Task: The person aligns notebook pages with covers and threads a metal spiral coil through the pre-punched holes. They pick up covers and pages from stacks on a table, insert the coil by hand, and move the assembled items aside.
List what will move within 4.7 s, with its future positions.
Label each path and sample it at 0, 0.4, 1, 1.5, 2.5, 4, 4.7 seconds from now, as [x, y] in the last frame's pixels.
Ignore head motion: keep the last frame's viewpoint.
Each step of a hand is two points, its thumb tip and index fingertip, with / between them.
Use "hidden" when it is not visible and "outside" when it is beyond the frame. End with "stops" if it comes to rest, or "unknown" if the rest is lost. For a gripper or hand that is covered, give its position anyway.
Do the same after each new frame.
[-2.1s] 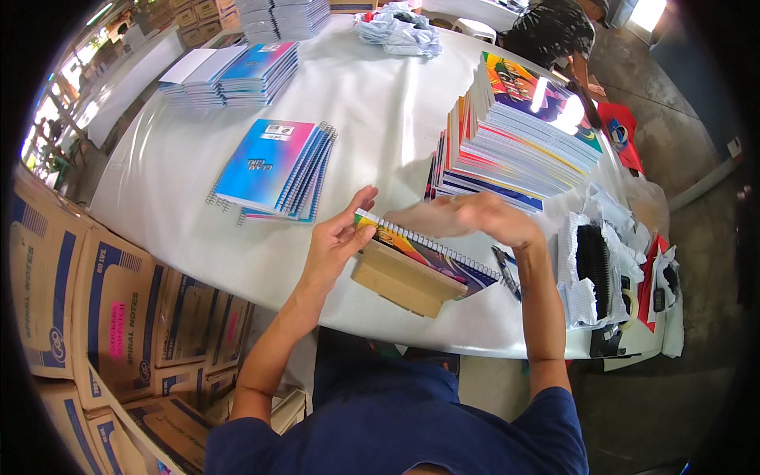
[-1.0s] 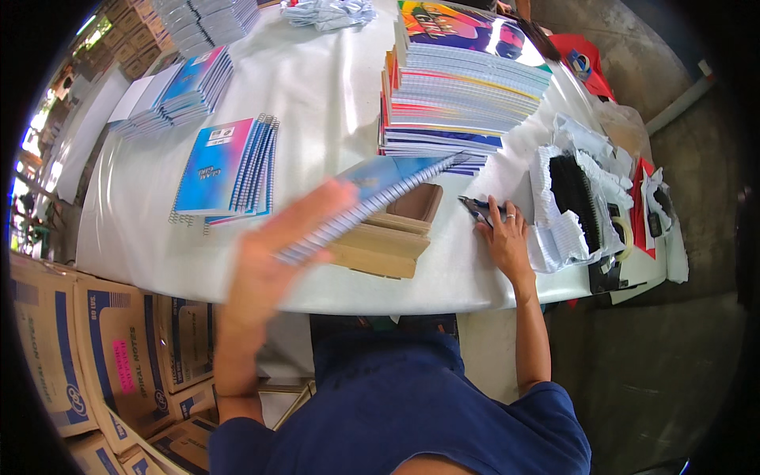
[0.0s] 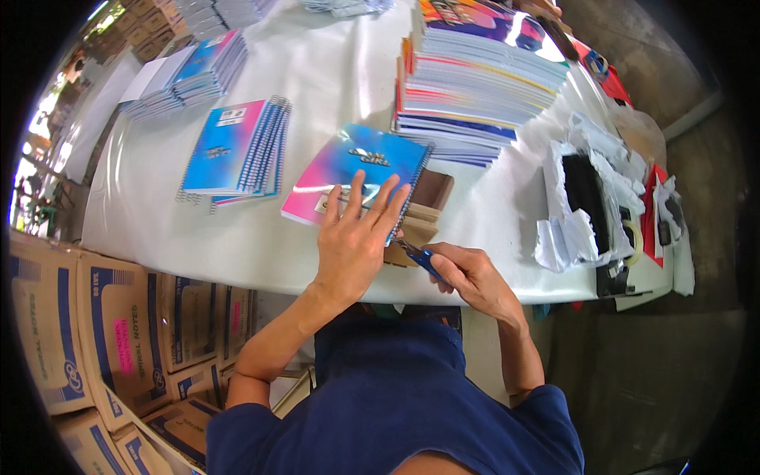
colorful Glam Girl notebook: [356, 182] [225, 115] [224, 143] stops
colorful Glam Girl notebook: [489, 21] [489, 21] [498, 22] [479, 55] [379, 203] stops
blue-handled cutting pliers: [422, 259] [484, 204] [492, 207] stops
black metal spiral coil: hidden hidden hidden hidden hidden [500, 221] [477, 228]
left hand: [386, 223]/[404, 184] [234, 147]/[226, 105] [281, 137]/[278, 97] [370, 54]/[344, 20] [313, 204]/[290, 142] [453, 222]/[469, 179] [457, 231]/[470, 186]
right hand: [429, 272]/[422, 256] [502, 202]/[504, 187] [547, 46]/[557, 62] [556, 110]/[566, 101] [489, 200]/[497, 172] [477, 222]/[478, 205] [483, 228]/[480, 223]

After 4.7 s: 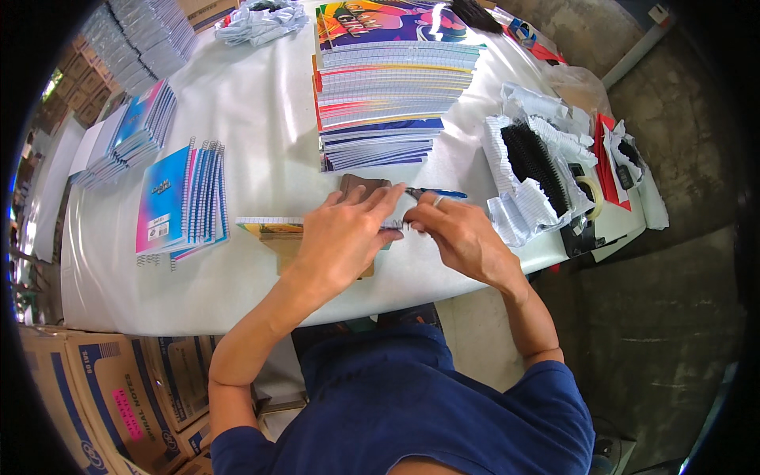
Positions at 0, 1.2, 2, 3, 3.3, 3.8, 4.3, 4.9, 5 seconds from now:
brown rubber pad: [362, 188] [391, 213] [359, 197] [334, 178] [315, 188] [314, 192] [313, 193] [282, 196] [304, 188]
black metal spiral coil: [416, 227] [415, 226] [389, 218] [366, 212] [367, 212] [361, 213] [343, 209] [328, 212] [330, 210]
left hand: [398, 234]/[399, 186] [369, 237]/[369, 161] [334, 236]/[329, 157] [282, 226]/[248, 154] [283, 219]/[233, 161] [288, 221]/[242, 173] [272, 220]/[238, 181] [259, 220]/[241, 186] [251, 214]/[247, 181]
right hand: [421, 225]/[417, 221] [424, 211]/[390, 206] [404, 179]/[371, 185] [368, 132]/[336, 159] [325, 158]/[320, 179] [315, 172]/[327, 181] [313, 192]/[324, 197] [284, 188]/[311, 201] [303, 183]/[317, 190]

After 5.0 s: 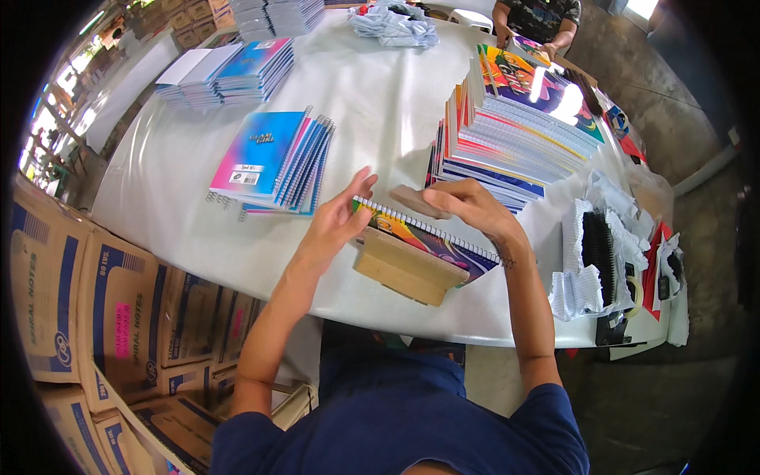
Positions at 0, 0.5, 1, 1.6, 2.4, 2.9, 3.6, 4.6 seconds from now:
colorful Glam Girl notebook: [425, 241] [408, 185] [401, 218] [333, 153] [265, 98] [261, 152] [268, 146] [268, 146]
colorful Glam Girl notebook: [540, 88] [540, 88] [540, 88] [540, 88] [540, 88] [540, 88] [552, 90] [428, 244]
blue-handled cutting pliers: [507, 254] [509, 253] [457, 296] [508, 247] [519, 255] stops
brown rubber pad: [419, 202] [460, 227] stops
black metal spiral coil: [435, 232] [402, 178] [445, 235] [336, 121] [210, 95] [300, 156] hidden [300, 153]
left hand: [367, 204]/[365, 171] [350, 215]/[354, 156] [421, 266]/[442, 229] [307, 154]/[311, 100] [201, 112]/[227, 92] [245, 148]/[244, 126] [358, 94]/[335, 46] [354, 235]/[350, 175]
right hand: [425, 198]/[426, 208] [501, 265]/[516, 240] [448, 307]/[457, 280] [503, 254]/[508, 242] [301, 125]/[291, 88] [491, 59]/[483, 36] [597, 103]/[604, 103] [591, 236]/[596, 232]

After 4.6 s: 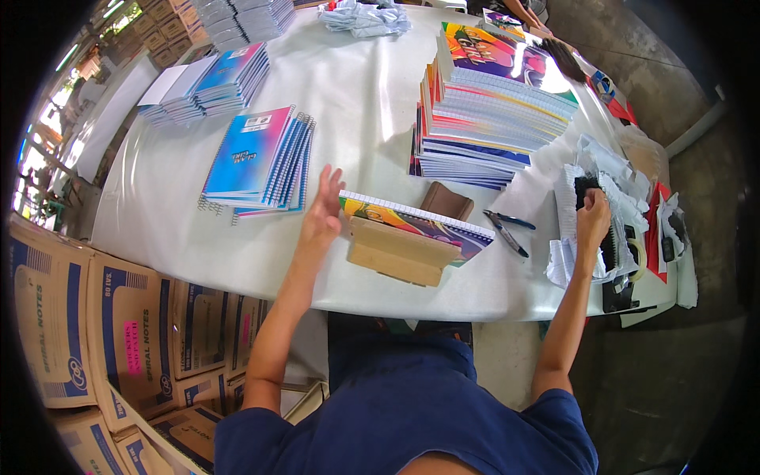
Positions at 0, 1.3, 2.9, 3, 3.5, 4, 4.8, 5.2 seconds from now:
colorful Glam Girl notebook: [248, 153] [248, 153] [246, 161] [245, 154] [195, 133] [242, 154] stops
brown rubber pad: [446, 202] [446, 202] [446, 202] [446, 202] [446, 202] [446, 202] [437, 204] [484, 224]
black metal spiral coil: hidden [514, 234] [499, 239] [497, 240] [496, 240] [502, 239] [483, 260] [513, 256]
left hand: [335, 225]/[327, 169] [471, 242]/[488, 204] [273, 194]/[262, 163] [252, 177]/[243, 149] [167, 131]/[169, 118] [341, 207]/[327, 130] [461, 277]/[493, 231] [453, 254]/[475, 178]
right hand: [581, 198]/[585, 193] [506, 238]/[503, 222] [494, 245]/[493, 237] [494, 245]/[493, 236] [494, 247]/[494, 238] [497, 245]/[501, 234] [445, 223]/[439, 202] [507, 239]/[483, 223]

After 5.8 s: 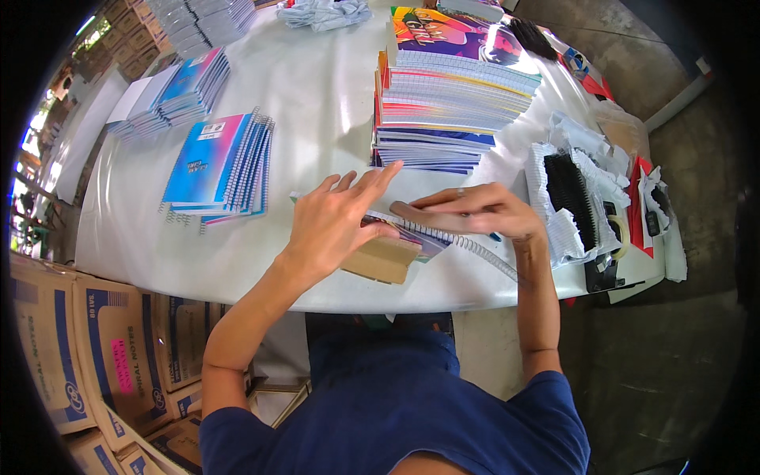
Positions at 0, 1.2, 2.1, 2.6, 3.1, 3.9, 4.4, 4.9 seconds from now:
colorful Glam Girl notebook: [374, 226] [376, 223] [378, 219] [277, 151] [338, 203] [217, 117] [204, 164] [209, 160]
colorful Glam Girl notebook: [464, 38] [464, 38] [464, 38] [464, 38] [464, 38] [464, 38] [462, 38] [469, 67]
blue-handled cutting pliers: [492, 235] [492, 235] [492, 235] [465, 208] [419, 272] [460, 210] [473, 216] [473, 216]
brown rubber pad: [430, 217] [368, 200] [343, 188] [408, 196] stops
black metal spiral coil: [461, 242] [419, 226] [381, 208] [281, 116] [389, 212] [222, 110] [236, 164] [239, 162]
left hand: [394, 235]/[404, 161] [343, 217]/[318, 138] [328, 203]/[300, 150] [175, 153]/[195, 106] [370, 250]/[378, 205] [206, 155]/[197, 113] [245, 173]/[241, 138] [344, 110]/[324, 66]
right hand: [467, 226]/[433, 208] [395, 191]/[378, 194] [364, 177]/[361, 182] [449, 222]/[452, 189] [410, 282]/[408, 250] [464, 209]/[463, 194] [520, 45]/[530, 71] [534, 114]/[547, 115]

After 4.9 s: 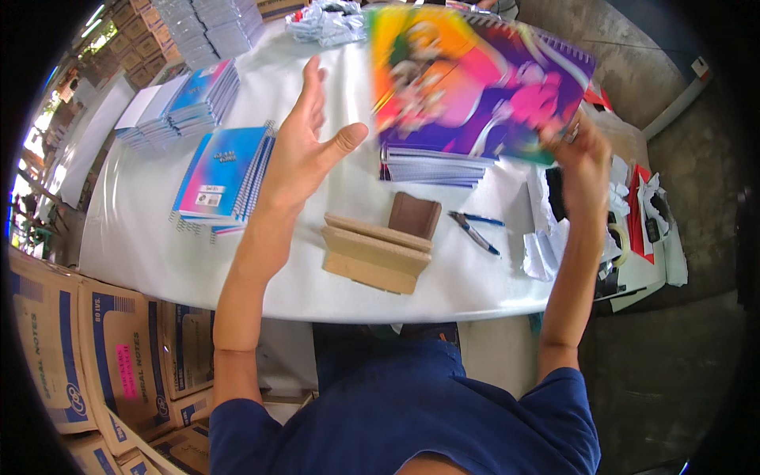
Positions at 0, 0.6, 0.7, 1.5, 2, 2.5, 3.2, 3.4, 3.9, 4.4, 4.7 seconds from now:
colorful Glam Girl notebook: [477, 85] [417, 224] [398, 234] [370, 227] [371, 224] [371, 224] [366, 225] [364, 228] [372, 235] [374, 228] [369, 233]
brown rubber pad: [414, 215] [414, 215] [414, 215] [414, 215] [414, 215] [414, 215] [414, 215] [414, 215] [418, 205] [454, 224] [445, 217]
black metal spiral coil: hidden hidden hidden hidden hidden hidden [497, 231] [485, 238] [480, 253] [488, 252] [485, 261]
left hand: [362, 126]/[341, 81] [362, 219]/[374, 165] [351, 228]/[351, 169] [308, 235]/[269, 195] [269, 232]/[237, 197] [261, 223]/[235, 189] [447, 234]/[450, 196] [444, 237]/[451, 199] [457, 261]/[473, 213] [439, 253]/[450, 174] [420, 246]/[423, 170]
right hand: [537, 129]/[549, 130] [447, 264]/[450, 255] [435, 268]/[442, 252] [540, 197]/[553, 184] [541, 191]/[551, 189] [559, 184]/[561, 186] [469, 227]/[464, 214] [467, 236]/[461, 231] [441, 213]/[436, 205] [476, 235]/[449, 221] [461, 228]/[440, 215]

